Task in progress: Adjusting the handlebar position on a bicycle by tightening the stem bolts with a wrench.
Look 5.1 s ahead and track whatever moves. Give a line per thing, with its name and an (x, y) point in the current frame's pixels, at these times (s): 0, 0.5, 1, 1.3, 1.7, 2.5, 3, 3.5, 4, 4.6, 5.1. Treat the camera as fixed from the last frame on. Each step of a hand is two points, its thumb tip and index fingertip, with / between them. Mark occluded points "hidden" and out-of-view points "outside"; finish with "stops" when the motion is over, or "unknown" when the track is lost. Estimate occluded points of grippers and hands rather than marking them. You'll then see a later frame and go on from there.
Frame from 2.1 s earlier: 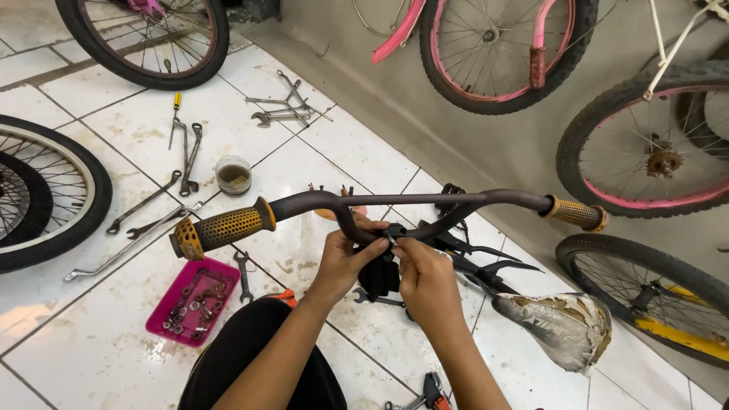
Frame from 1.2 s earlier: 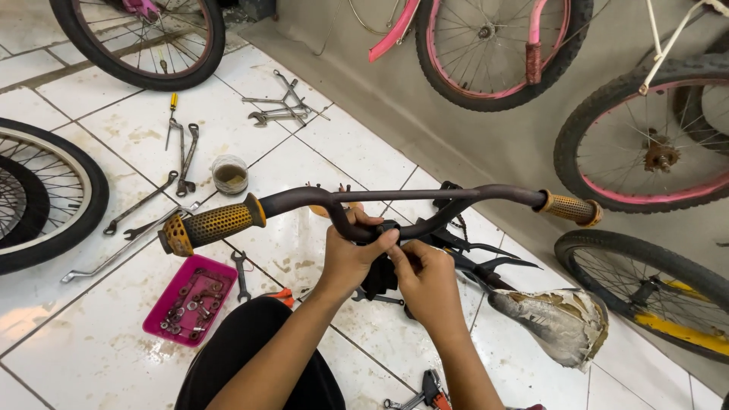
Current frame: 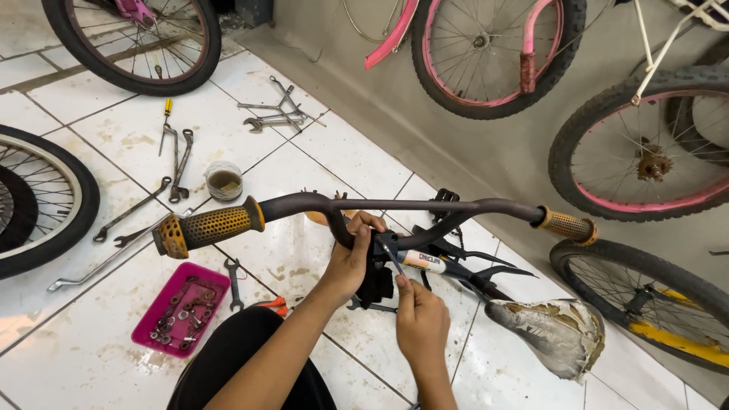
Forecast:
silver hex key: (394, 260) (374, 266) (381, 258) (390, 256) (398, 246) (393, 248) (402, 255) (392, 241) (388, 240) (389, 244) (377, 250)
left hand: (365, 223)/(381, 233) (375, 227)/(396, 216) (374, 232)/(394, 238) (376, 232)/(397, 232) (363, 238)/(400, 232) (360, 235)/(395, 231) (364, 230)/(396, 223) (364, 232)/(397, 221) (365, 232)/(396, 224) (364, 233)/(396, 224) (374, 237)/(376, 222)
right hand: (400, 277)/(405, 313) (364, 281)/(356, 324) (380, 259)/(369, 266) (389, 265)/(376, 271) (410, 253)/(396, 253) (417, 246)/(389, 246) (415, 238)/(385, 232) (386, 253)/(398, 265) (389, 249)/(395, 266) (388, 251)/(391, 258) (384, 253)/(387, 270)

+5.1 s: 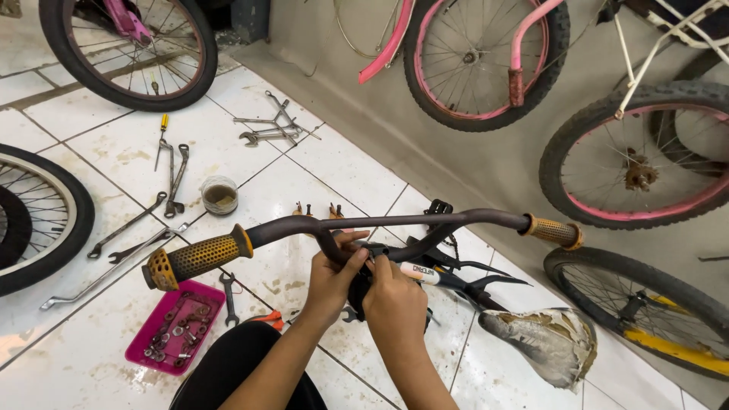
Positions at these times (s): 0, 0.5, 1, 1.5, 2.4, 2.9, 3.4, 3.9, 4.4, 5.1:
silver hex key: (370, 262) (372, 257) (382, 268) (389, 276) (382, 277) (371, 280) (374, 263) (387, 259) (388, 255) (378, 259)
left hand: (366, 250)/(369, 235) (360, 260)/(367, 246) (369, 248)/(366, 252) (373, 259)/(363, 253) (361, 241)/(367, 250) (356, 247)/(372, 250) (354, 249)/(368, 249) (353, 247)/(367, 244) (355, 250)/(374, 242) (354, 252)/(374, 246)
right hand: (377, 265)/(380, 282) (371, 264)/(374, 267) (383, 277)/(391, 273) (396, 287)/(387, 294) (386, 292)/(394, 329) (368, 292)/(350, 333) (372, 266)/(359, 270) (386, 269)/(382, 274) (392, 262)/(383, 261) (384, 262)/(376, 256)

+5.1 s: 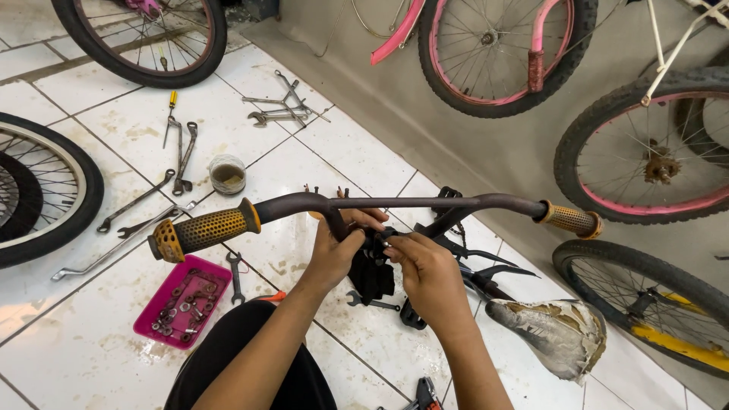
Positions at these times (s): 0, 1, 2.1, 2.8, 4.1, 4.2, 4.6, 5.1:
left hand: (363, 235)/(384, 229) (365, 236)/(385, 234) (382, 233)/(355, 251) (360, 222)/(359, 245) (367, 221)/(360, 251) (369, 222)/(361, 251) (365, 218)/(362, 250) (362, 212)/(365, 250)
right hand: (393, 247)/(385, 240) (385, 249)/(377, 242) (397, 257)/(409, 288) (376, 262)/(354, 302) (397, 249)/(383, 248) (399, 247)/(383, 246) (397, 247)/(385, 248) (393, 252)/(394, 275)

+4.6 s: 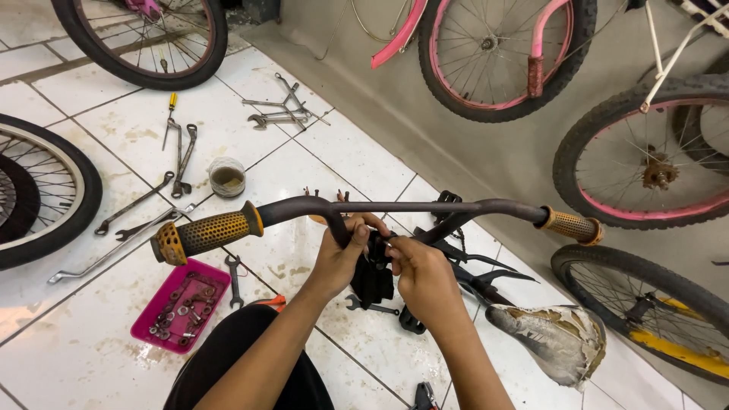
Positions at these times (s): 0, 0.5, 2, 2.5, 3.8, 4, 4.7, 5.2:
right hand: (398, 252)/(386, 252) (393, 256)/(395, 279) (382, 264)/(369, 275) (378, 254)/(371, 254) (396, 252)/(384, 249) (392, 252)/(382, 253) (383, 254)/(375, 270) (381, 254)/(369, 259)

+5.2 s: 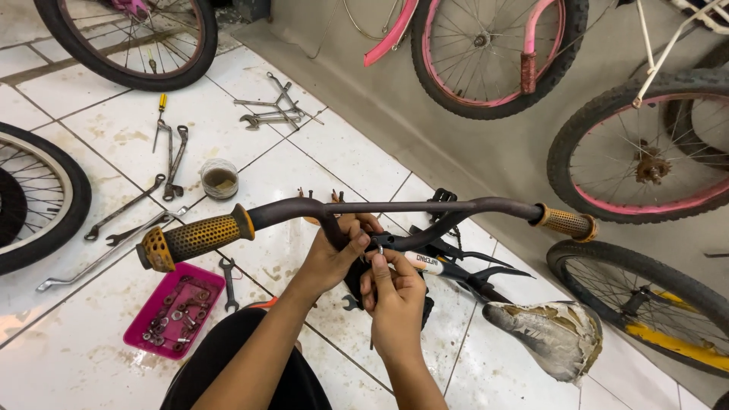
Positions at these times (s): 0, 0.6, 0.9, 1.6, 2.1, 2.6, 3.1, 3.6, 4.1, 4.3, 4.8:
silver hex key: (380, 253) (381, 252) (380, 254) (379, 251) (405, 243) (384, 246) (382, 247) (386, 245) (383, 248) (382, 246) (385, 252)
left hand: (369, 234)/(354, 252) (371, 233)/(361, 255) (368, 229)/(359, 255) (364, 225)/(365, 243) (368, 225)/(373, 225) (369, 224)/(376, 225) stops
right hand: (378, 255)/(366, 260) (377, 258)/(368, 269) (376, 258)/(365, 263) (375, 252)/(361, 253) (412, 251)/(396, 249) (393, 252)/(380, 249) (398, 253)/(380, 249) (396, 250)/(381, 251) (386, 255)/(373, 263) (386, 254)/(373, 264) (385, 258)/(388, 287)

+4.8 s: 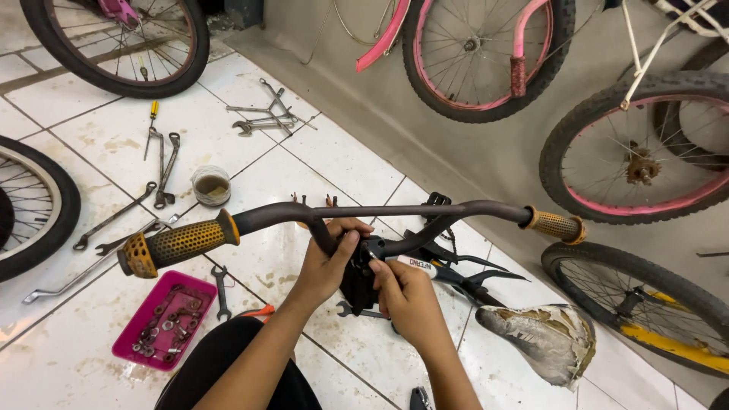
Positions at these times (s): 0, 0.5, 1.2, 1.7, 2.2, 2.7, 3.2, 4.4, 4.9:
left hand: (355, 231)/(369, 231) (348, 234)/(386, 221) (345, 236)/(382, 241) (359, 232)/(379, 237) (362, 242)/(358, 223) (371, 265)/(363, 229) (375, 272)/(370, 234) (377, 272)/(376, 229) (377, 274)/(384, 234)
right hand: (373, 264)/(377, 294) (387, 270)/(383, 309) (368, 271)/(346, 306) (367, 259)/(352, 266) (394, 254)/(381, 259) (391, 250)/(375, 247) (393, 250)/(380, 245) (386, 266)/(389, 284) (382, 265)/(393, 297)

